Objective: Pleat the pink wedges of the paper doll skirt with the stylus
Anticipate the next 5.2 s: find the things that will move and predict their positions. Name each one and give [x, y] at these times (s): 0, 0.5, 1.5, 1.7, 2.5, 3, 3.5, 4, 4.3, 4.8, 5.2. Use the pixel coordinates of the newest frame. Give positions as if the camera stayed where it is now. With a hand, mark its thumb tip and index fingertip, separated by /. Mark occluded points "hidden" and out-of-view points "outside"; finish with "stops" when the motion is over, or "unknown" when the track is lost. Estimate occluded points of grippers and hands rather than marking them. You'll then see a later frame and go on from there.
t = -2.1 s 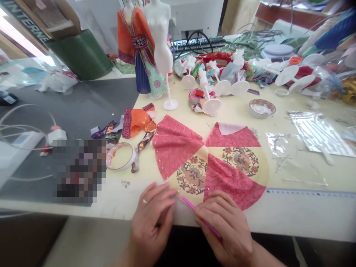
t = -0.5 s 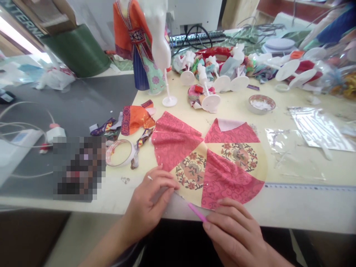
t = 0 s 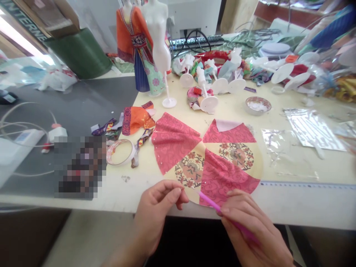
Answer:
pink stylus: [227, 215] [227, 212] [218, 197] [217, 199] [217, 205] [212, 198] [221, 196] [225, 192] [223, 191] [220, 203] [219, 205]
left hand: [181, 188]/[182, 192] [197, 195]/[196, 202] [207, 204]/[207, 214] [208, 205]/[207, 215] [209, 213]/[211, 226] [208, 209]/[207, 219] [210, 204]/[210, 216] [205, 198]/[210, 215] [208, 201]/[211, 211] [210, 207]/[209, 214] [211, 206]/[208, 216]
right hand: [227, 215]/[221, 214] [231, 217]/[224, 213] [218, 208]/[210, 202] [218, 209]/[209, 204] [223, 216]/[210, 213] [214, 212]/[208, 212] [218, 208]/[218, 209] [223, 205]/[223, 203] [220, 203]/[220, 200] [220, 211]/[218, 217] [220, 213]/[215, 219]

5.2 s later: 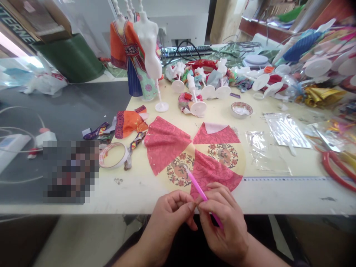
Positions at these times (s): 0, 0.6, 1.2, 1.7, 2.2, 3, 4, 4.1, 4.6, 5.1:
pink stylus: [204, 198] [232, 175] [217, 178] [216, 179] [217, 195] [224, 218] [219, 218] [220, 218] [221, 215] [202, 204]
left hand: [199, 200]/[196, 210] [193, 198]/[191, 208] [191, 195]/[189, 206] [190, 192]/[189, 204] [187, 193]/[188, 198] [184, 193]/[185, 201] [185, 192]/[185, 200] [186, 193]/[186, 200] [189, 194]/[189, 201] [165, 211]/[172, 207]
right hand: [206, 206]/[199, 210] [224, 186]/[224, 183] [215, 193]/[220, 191] [219, 191]/[218, 192] [223, 207]/[216, 201] [234, 227]/[223, 221] [230, 225]/[220, 222] [230, 226]/[219, 222] [229, 221]/[219, 216] [207, 207]/[198, 207]

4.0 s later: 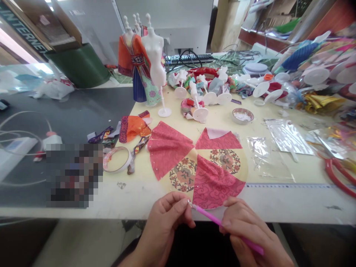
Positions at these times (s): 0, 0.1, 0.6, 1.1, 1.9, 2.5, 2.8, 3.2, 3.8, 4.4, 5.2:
pink stylus: [224, 225] [225, 225] [225, 222] [206, 210] [208, 208] [206, 201] [207, 200] [206, 199] [215, 198] [195, 203] [200, 199]
left hand: [189, 198]/[189, 206] [189, 198]/[189, 206] [192, 200]/[192, 207] [168, 217]/[175, 213] [177, 217]/[185, 214] stops
right hand: [235, 233]/[224, 229] [234, 234]/[224, 229] [233, 229]/[223, 223] [211, 214]/[202, 213] [212, 210]/[207, 211] [208, 201]/[205, 201] [208, 198]/[206, 200] [208, 198]/[206, 200] [221, 200]/[217, 198] [203, 218]/[188, 209] [204, 214]/[192, 202]

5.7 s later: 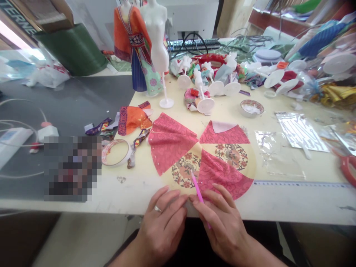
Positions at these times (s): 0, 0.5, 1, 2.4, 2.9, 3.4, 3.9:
pink stylus: [201, 199] [210, 199] [201, 199] [204, 203] [211, 203] [208, 206] [214, 202]
left hand: [179, 212]/[189, 211] [182, 215]/[191, 213] [182, 214]/[192, 212] [184, 220]/[193, 217] [187, 221]/[195, 218] [190, 223]/[200, 220] [188, 221]/[197, 222]
right hand: [207, 215]/[193, 202] [215, 214]/[202, 204] [206, 217]/[194, 205] [213, 223]/[197, 213] [221, 224]/[207, 216] [219, 226]/[202, 214] [226, 224]/[211, 215]

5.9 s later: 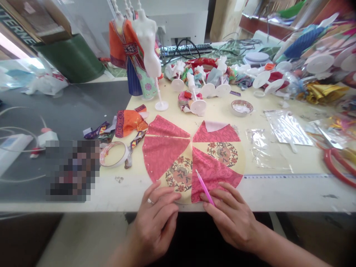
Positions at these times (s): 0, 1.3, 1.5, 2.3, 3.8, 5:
pink stylus: [209, 196] [207, 208] [209, 208] [201, 216] [207, 210] [223, 231]
left hand: [172, 209]/[180, 211] [177, 210]/[184, 212] [176, 210]/[184, 212] [167, 215]/[175, 216] [169, 212]/[178, 210] [182, 194]/[185, 187]
right hand: [217, 211]/[205, 207] [215, 218]/[204, 210] [217, 218]/[206, 211] [210, 227]/[198, 220] [216, 221]/[204, 213] [236, 246]/[220, 238]

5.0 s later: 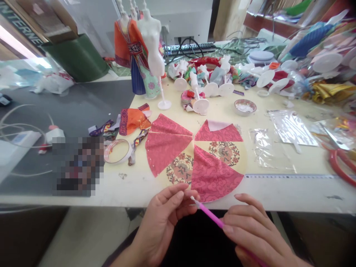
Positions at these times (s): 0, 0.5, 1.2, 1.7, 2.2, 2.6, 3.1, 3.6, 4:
pink stylus: [225, 227] [222, 226] [218, 228] [241, 227] [237, 230] [235, 227] [235, 227] [226, 227] [222, 225]
left hand: [184, 191]/[187, 184] [182, 189]/[188, 174] [184, 192]/[187, 174] [177, 216]/[187, 204] [187, 219]/[195, 213] [185, 218]/[195, 214] [180, 220]/[191, 220] [187, 221]/[199, 218] [187, 220]/[199, 216]
right hand: [237, 242]/[222, 233] [233, 239]/[222, 234] [228, 240]/[216, 236] [254, 234]/[240, 230] [249, 239]/[233, 233] [245, 236]/[232, 231] [246, 237]/[231, 230] [236, 235]/[223, 230] [232, 234]/[219, 229]

